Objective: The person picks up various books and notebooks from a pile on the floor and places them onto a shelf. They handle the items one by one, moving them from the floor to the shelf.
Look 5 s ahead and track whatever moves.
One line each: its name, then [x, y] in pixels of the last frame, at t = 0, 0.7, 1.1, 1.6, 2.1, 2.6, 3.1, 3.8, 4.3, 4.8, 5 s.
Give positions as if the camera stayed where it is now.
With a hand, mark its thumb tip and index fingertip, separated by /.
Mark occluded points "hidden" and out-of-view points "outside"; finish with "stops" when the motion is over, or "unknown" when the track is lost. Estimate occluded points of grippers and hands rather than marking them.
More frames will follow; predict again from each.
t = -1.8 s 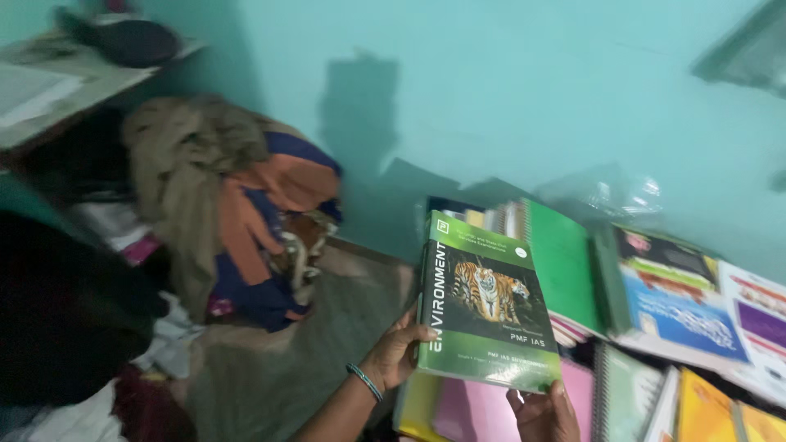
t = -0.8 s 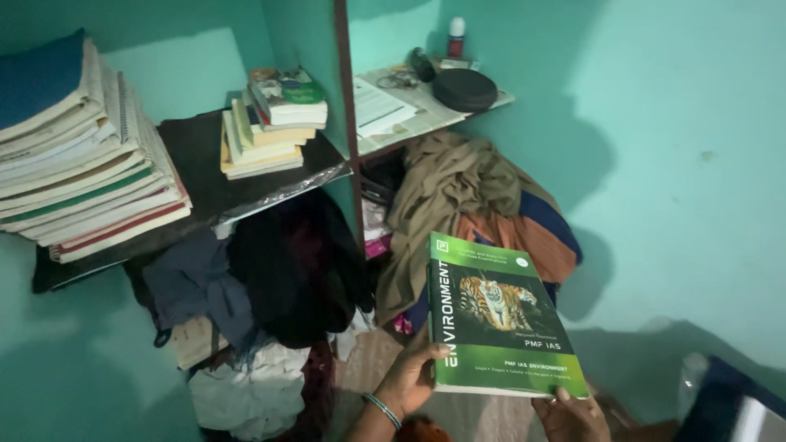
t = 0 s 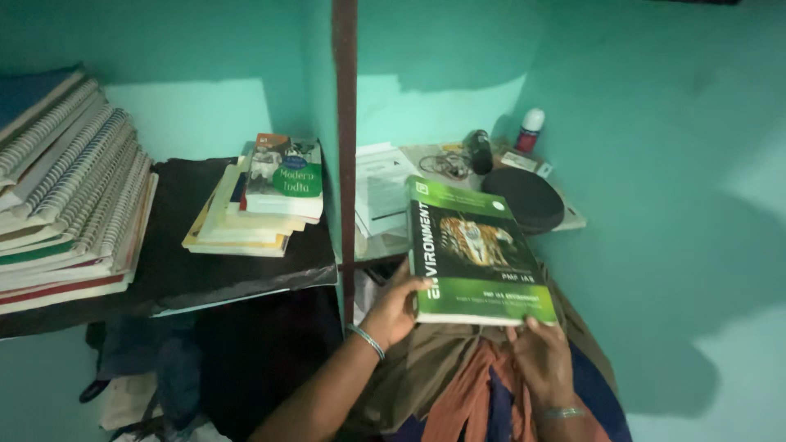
green Environment book with tiger cover: [474, 252] [409, 185] [406, 180] [409, 174] [398, 180] stops
left hand: [428, 285]/[427, 251] [382, 204]/[385, 200] [397, 219]/[370, 201] [393, 223]/[380, 200] [477, 353]/[486, 314] outside outside unknown
right hand: [530, 321]/[532, 304] [455, 209]/[462, 200] [449, 203]/[451, 192] [469, 215]/[471, 206] [517, 379]/[514, 368] outside outside unknown

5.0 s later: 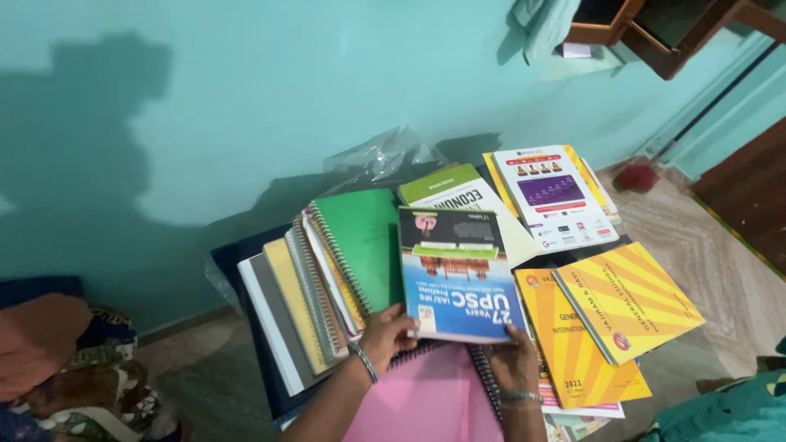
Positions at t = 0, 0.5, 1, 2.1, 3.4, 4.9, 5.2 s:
blue and black 27 Years UPSC book: [458, 274] [302, 357] outside hidden hidden hidden hidden
left hand: [416, 320]/[418, 315] outside/[251, 425] outside unknown
right hand: [510, 327]/[506, 320] [401, 407]/[400, 381] outside unknown

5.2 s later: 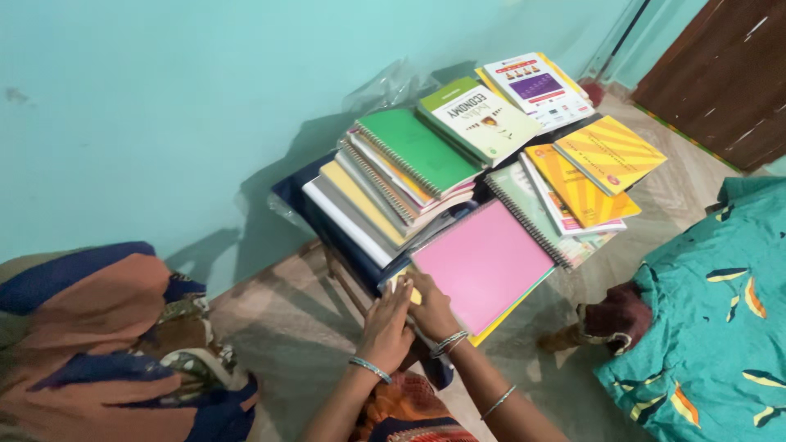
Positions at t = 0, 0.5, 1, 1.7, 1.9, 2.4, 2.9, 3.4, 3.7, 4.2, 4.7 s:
pale green Indian Economy book: [479, 120] [479, 120] [488, 129] [502, 179] [496, 179] [332, 259] [28, 440] outside outside hidden hidden
left hand: [407, 326]/[406, 278] [489, 250]/[488, 210] [480, 236]/[468, 209] [490, 208]/[485, 189] [480, 209]/[473, 185] [307, 317]/[300, 278] outside outside outside outside unknown
right hand: [403, 298]/[404, 274] [496, 196]/[501, 187] [493, 166]/[495, 173] [504, 240]/[500, 240] [521, 252]/[504, 248] [422, 267]/[399, 263] [223, 343]/[195, 331] outside outside outside outside

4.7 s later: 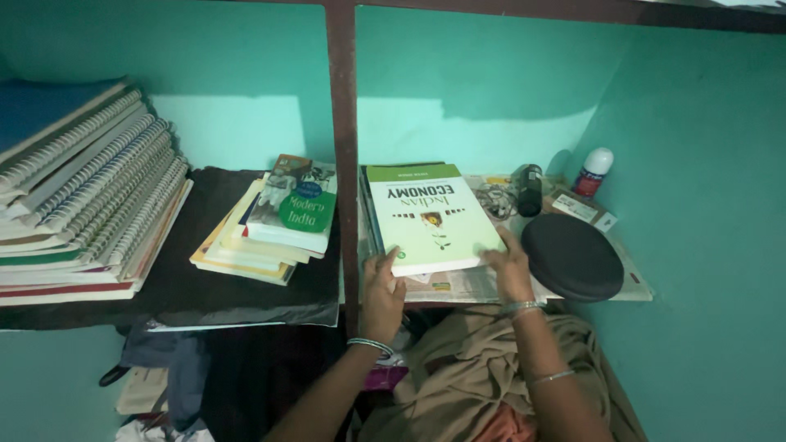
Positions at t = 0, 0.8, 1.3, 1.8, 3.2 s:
left hand: [402, 281]/[396, 247] [397, 267]/[396, 239] [465, 379]/[470, 334] outside unknown
right hand: [484, 251]/[493, 227] [478, 255]/[488, 230] [497, 375]/[508, 350] outside unknown

